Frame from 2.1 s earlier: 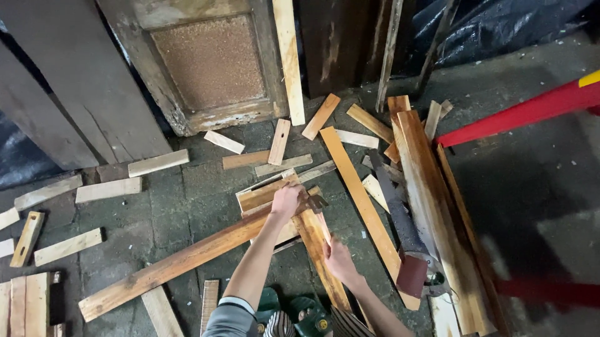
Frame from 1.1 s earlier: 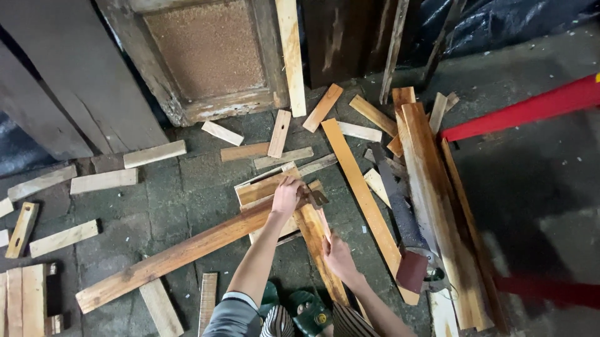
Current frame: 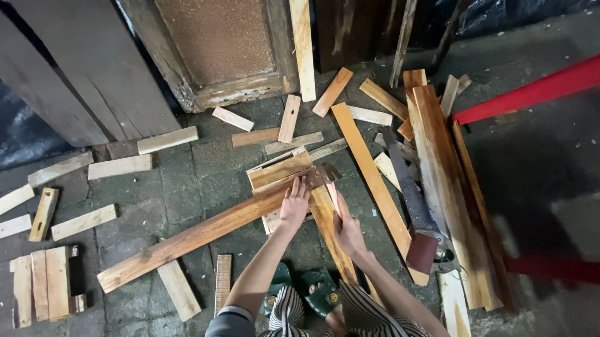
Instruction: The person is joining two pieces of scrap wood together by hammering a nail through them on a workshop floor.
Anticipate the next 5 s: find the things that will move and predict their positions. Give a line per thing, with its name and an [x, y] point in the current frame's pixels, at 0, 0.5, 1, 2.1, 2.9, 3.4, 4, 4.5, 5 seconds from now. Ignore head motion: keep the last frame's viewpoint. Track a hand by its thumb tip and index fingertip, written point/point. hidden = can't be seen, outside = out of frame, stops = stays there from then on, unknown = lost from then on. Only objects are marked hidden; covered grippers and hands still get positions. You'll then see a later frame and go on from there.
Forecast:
claw hammer with wooden handle: [333, 194] [335, 192] [330, 190] [337, 199] [333, 205] [333, 214] [331, 207] [331, 203] [333, 203]
left hand: [304, 203]/[311, 185] [302, 201]/[311, 185] [301, 202]/[311, 185] [302, 204]/[312, 185] [270, 262]/[273, 252] [266, 295]/[263, 279] [233, 249]/[220, 239] [217, 233]/[220, 232] [225, 231]/[222, 230]
right hand: [334, 214]/[333, 188] [337, 215]/[339, 191] [332, 212]/[333, 187] [339, 223]/[342, 197] [333, 227]/[338, 231] [336, 233]/[339, 228] [333, 226]/[336, 227] stops

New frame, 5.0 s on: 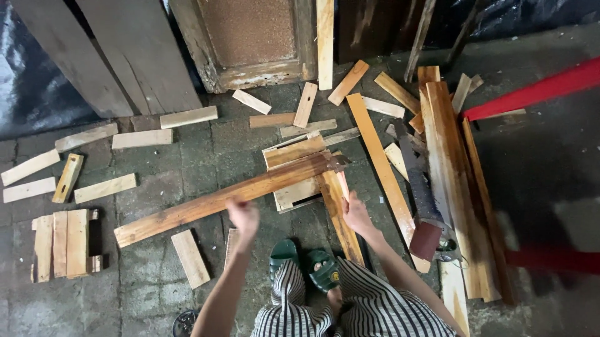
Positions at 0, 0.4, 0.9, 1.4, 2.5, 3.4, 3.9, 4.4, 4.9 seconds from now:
claw hammer with wooden handle: [343, 182] [344, 181] [361, 196] [388, 207] [342, 174] [340, 175] [336, 176] [334, 172] [341, 171]
left hand: [240, 199]/[238, 198] [309, 196]/[319, 171] [303, 194]/[315, 173] [301, 197]/[316, 172] [314, 196]/[317, 168] [314, 199]/[321, 168] [312, 200]/[318, 172] [316, 200]/[319, 168] [315, 197]/[322, 167]
right hand: [342, 200]/[345, 204] [345, 202]/[347, 204] [360, 217]/[363, 218] [392, 222]/[396, 214] [346, 196]/[346, 175] [344, 192]/[344, 169] [343, 193]/[338, 170] [341, 189]/[337, 166] [344, 186]/[343, 163]

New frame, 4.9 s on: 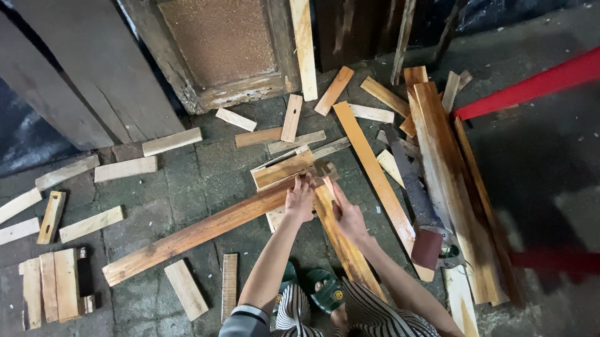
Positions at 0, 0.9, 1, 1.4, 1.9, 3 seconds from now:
left hand: [308, 215]/[313, 183] [304, 202]/[314, 184] [306, 205]/[313, 185] [306, 209]/[313, 184] [307, 211]/[312, 183] [315, 173]/[317, 170]
right hand: [336, 206]/[332, 182] [338, 212]/[334, 185] [337, 209]/[332, 184] [338, 208]/[335, 182] [343, 217]/[340, 193] [344, 215]/[343, 216]

